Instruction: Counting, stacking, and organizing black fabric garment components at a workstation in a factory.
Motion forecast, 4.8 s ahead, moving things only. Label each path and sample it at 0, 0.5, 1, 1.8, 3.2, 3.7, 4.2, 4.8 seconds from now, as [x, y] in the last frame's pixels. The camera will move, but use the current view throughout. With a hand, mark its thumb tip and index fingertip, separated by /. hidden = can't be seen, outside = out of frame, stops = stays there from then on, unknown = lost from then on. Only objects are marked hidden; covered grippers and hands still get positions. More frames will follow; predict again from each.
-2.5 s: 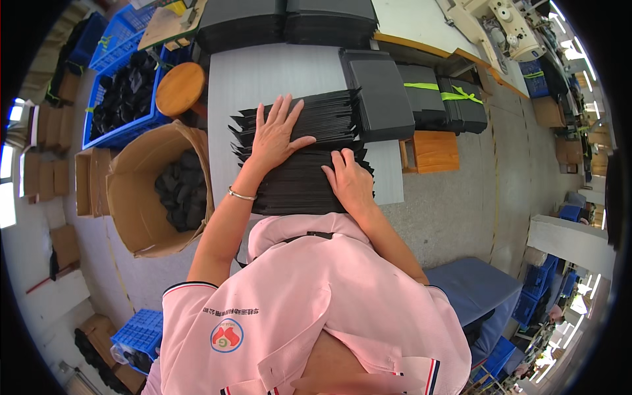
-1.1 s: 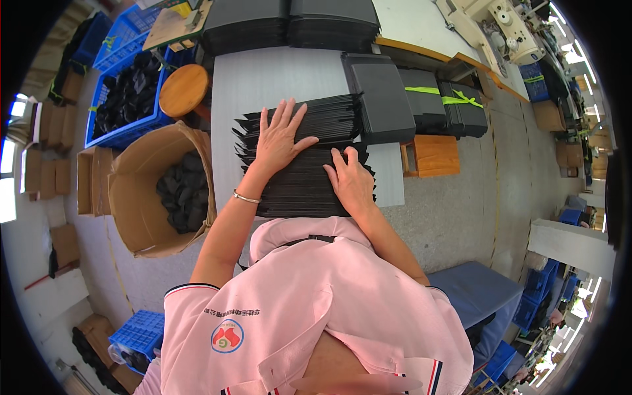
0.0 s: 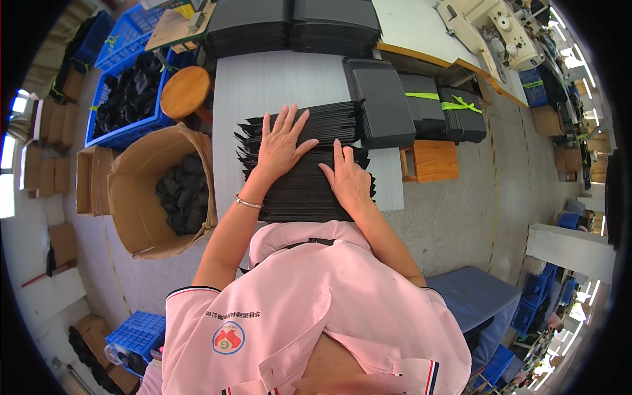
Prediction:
stack of black fabric panels: [304, 178] [306, 178] [308, 181] [309, 184] [248, 67] [246, 55] stops
stack of black fabric panels: [382, 103] [382, 103] [382, 103] [382, 103] [382, 103] [382, 103] [380, 103] [332, 109]
left hand: [315, 142]/[305, 112] [312, 141]/[305, 109] [304, 146]/[304, 106] [310, 147]/[303, 150] [247, 137]/[249, 136] [253, 139]/[253, 138] [372, 116]/[368, 93] [312, 145]/[302, 138]
right hand: [321, 166]/[339, 142] [329, 151]/[337, 151] [314, 133]/[316, 97] [405, 127]/[414, 132] [247, 90]/[224, 67] [272, 74]/[283, 40] [410, 120]/[401, 126] [368, 114]/[367, 101]

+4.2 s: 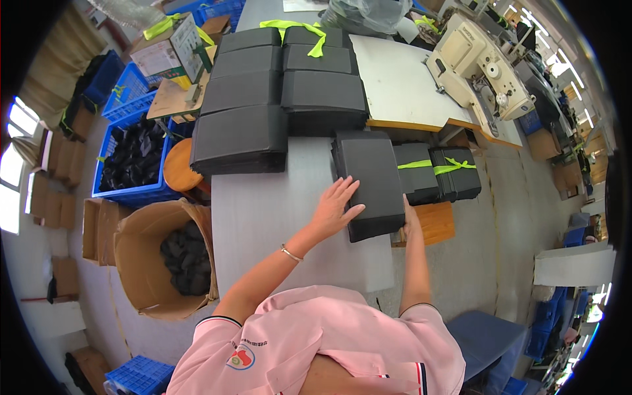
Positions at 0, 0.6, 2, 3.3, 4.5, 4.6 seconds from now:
stack of black fabric panels: [370, 184] [323, 199] [294, 268] [290, 269] [295, 265] [295, 265]
left hand: [360, 208]/[355, 184] [305, 237]/[296, 227] [242, 233]/[251, 224] [308, 265]/[299, 234] unknown
right hand: [402, 193]/[394, 199] [356, 205]/[357, 187] [340, 240]/[337, 218] [330, 278]/[337, 254] [342, 313]/[339, 298] [342, 313]/[340, 299]

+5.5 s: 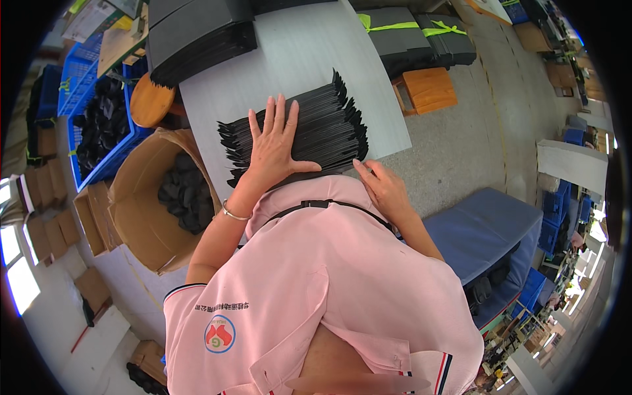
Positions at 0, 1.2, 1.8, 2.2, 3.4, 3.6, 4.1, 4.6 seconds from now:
right hand: [364, 182]/[356, 163] [359, 180]/[344, 158] [355, 180]/[344, 166] [355, 181]/[345, 167] [353, 174]/[344, 159] [353, 173]/[342, 155] [352, 168]/[342, 144] [352, 168]/[343, 150]

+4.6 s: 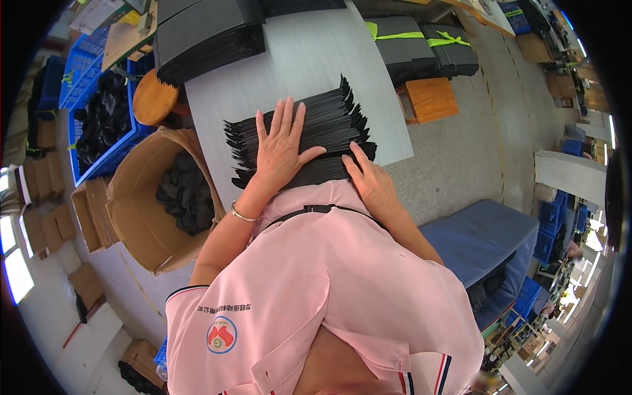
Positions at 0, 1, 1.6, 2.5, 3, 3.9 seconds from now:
right hand: [355, 175]/[348, 158] [354, 171]/[345, 150] [355, 170]/[346, 136] [352, 165]/[346, 143] [331, 168]/[342, 130] [335, 163]/[343, 141]

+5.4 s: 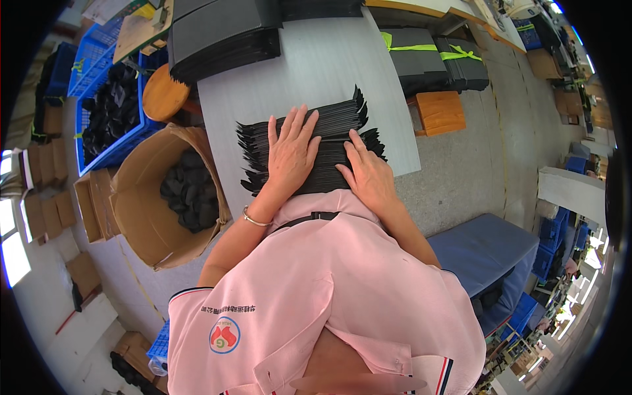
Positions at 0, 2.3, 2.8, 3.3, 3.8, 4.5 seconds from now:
right hand: [341, 168]/[349, 145] [329, 159]/[346, 126] [332, 157]/[347, 131] [331, 155]/[346, 127] [329, 148]/[346, 119] [330, 148]/[346, 122]

